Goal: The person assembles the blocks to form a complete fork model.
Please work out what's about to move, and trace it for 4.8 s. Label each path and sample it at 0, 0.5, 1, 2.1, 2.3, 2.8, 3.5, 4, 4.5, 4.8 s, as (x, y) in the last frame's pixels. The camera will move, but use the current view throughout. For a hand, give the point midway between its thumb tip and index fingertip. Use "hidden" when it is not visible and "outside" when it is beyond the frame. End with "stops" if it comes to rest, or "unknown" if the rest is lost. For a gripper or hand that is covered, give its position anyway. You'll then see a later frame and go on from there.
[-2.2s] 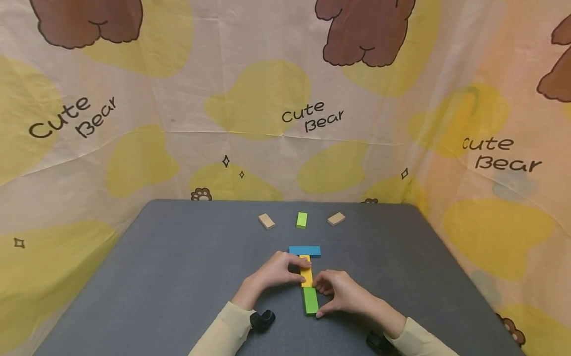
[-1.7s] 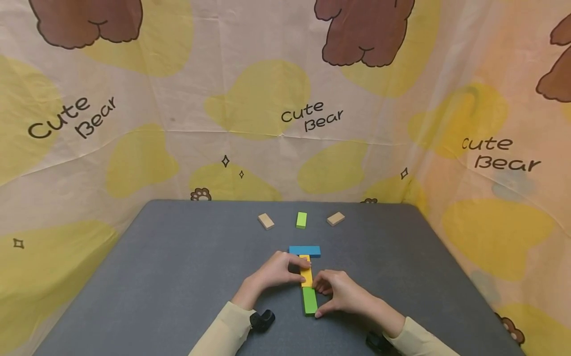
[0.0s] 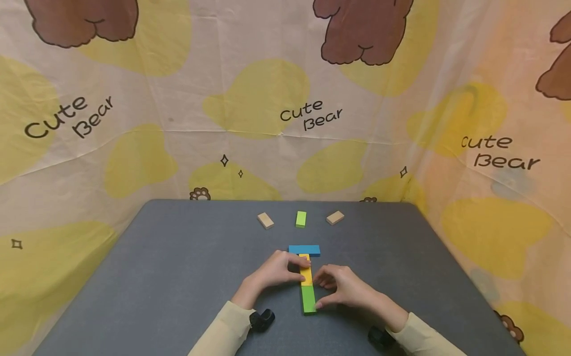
right hand: (312, 295) (320, 264) (329, 238) (336, 218) stops

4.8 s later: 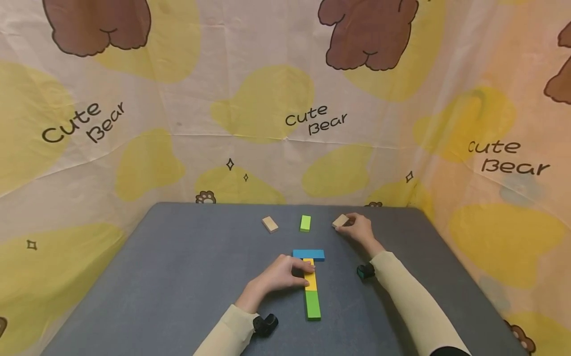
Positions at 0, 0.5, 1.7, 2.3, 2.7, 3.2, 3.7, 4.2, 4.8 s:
small natural wood block: (340, 221) (336, 221) (331, 233) (328, 237) (326, 238) (324, 239) stops
right hand: (339, 222) (336, 222) (330, 235) (326, 238) (323, 239) (321, 240) stops

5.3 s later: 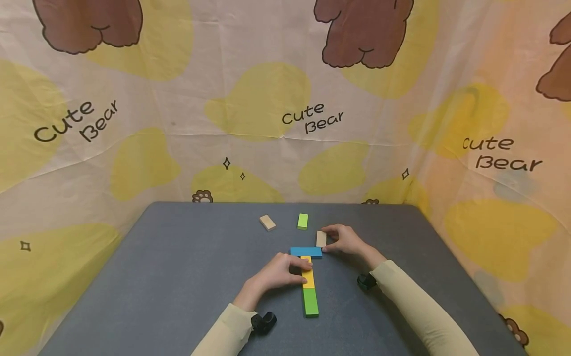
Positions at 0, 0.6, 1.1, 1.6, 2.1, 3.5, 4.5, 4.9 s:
right hand: (318, 240) (319, 241) (319, 240) (320, 237) (317, 223) (304, 216) (301, 220) (301, 221)

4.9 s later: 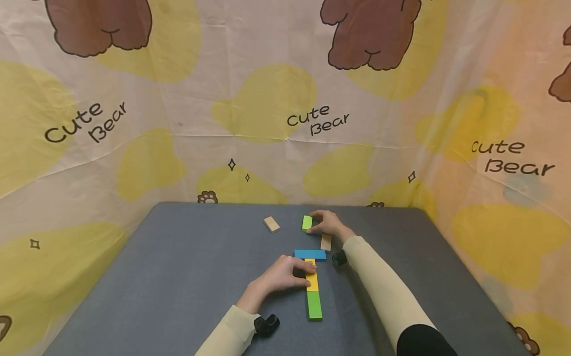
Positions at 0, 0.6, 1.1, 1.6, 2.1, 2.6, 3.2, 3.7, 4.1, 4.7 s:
small lime green block: (307, 223) (307, 224) (308, 223) (310, 222) (312, 222) (311, 225) (310, 230) (309, 233) (309, 236) (308, 238)
right hand: (305, 223) (305, 224) (306, 223) (308, 222) (309, 223) (309, 225) (308, 230) (307, 234) (306, 236) (305, 239)

